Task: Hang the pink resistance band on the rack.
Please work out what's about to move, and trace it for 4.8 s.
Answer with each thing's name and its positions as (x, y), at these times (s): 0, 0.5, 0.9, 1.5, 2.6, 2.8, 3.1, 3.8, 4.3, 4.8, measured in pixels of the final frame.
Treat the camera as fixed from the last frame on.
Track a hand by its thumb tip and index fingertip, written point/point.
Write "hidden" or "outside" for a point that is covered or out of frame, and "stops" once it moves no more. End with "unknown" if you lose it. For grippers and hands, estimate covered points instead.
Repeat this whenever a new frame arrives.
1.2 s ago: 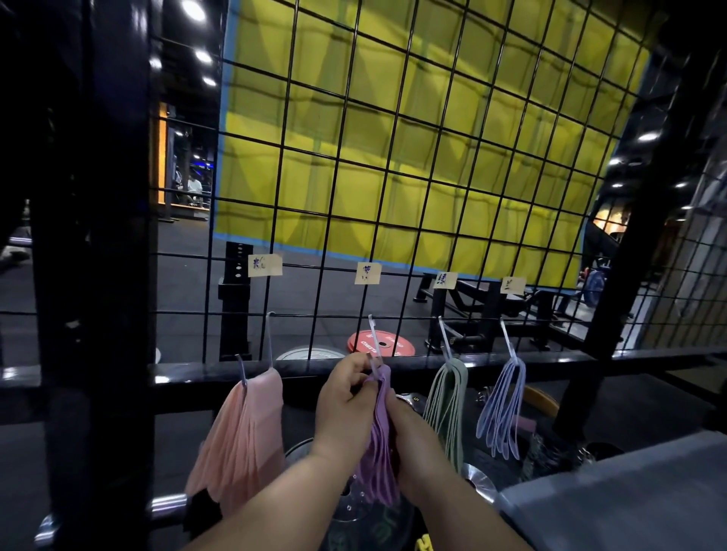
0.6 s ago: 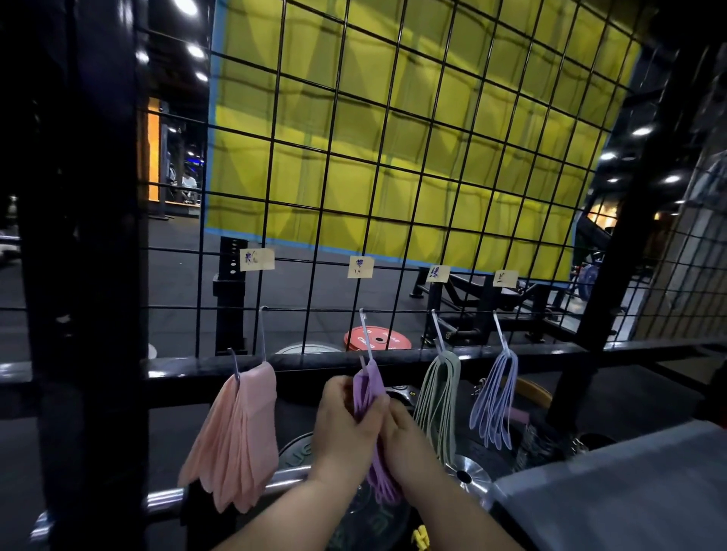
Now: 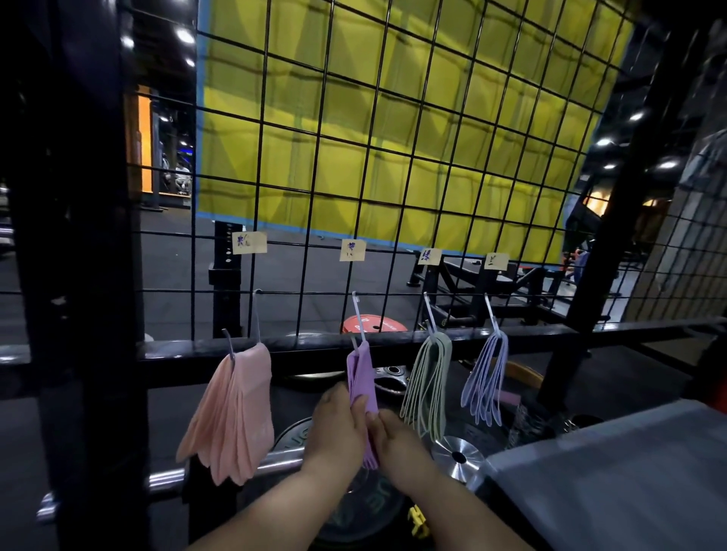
bunch of purple resistance bands: (363, 403) (348, 396) stops
bunch of green resistance bands: (427, 385) (431, 380) (435, 371) (430, 387) (418, 368) (432, 377) stops
bunch of light blue resistance bands: (485, 378) (485, 378) (485, 378) (485, 378) (485, 378) (485, 378) (496, 368) (503, 356) (502, 359) (506, 341)
left hand: (359, 391)/(353, 393) (424, 398)/(427, 367) (442, 374)/(427, 373) (425, 366)/(424, 382) (444, 419)/(428, 378) (469, 409)/(468, 387) (493, 375)/(487, 345) (503, 362)/(498, 359) (494, 375)/(490, 371) (511, 408)/(522, 405)
right hand: (368, 410)/(371, 437) (433, 407)/(438, 426) (450, 382)/(440, 375) (430, 392)/(416, 398) (465, 405)/(463, 419) (502, 398)/(495, 417) (515, 382)/(505, 388) (492, 375)/(485, 385) (495, 380)/(484, 383) (518, 374)/(519, 373)

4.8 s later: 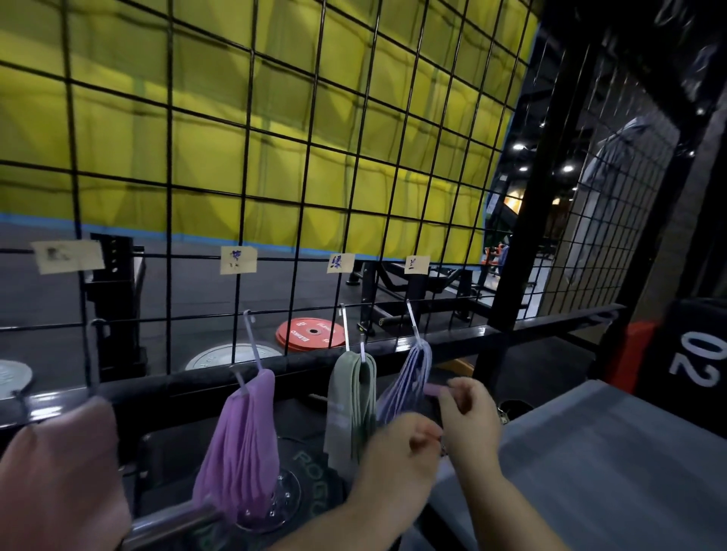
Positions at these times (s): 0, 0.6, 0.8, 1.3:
left hand: (432, 437)/(443, 433) (340, 359)/(352, 352) (335, 363)/(340, 345) (336, 352)/(327, 320)
right hand: (441, 389)/(442, 388) (355, 363)/(352, 362) (347, 368)/(347, 367) (344, 363)/(348, 367)

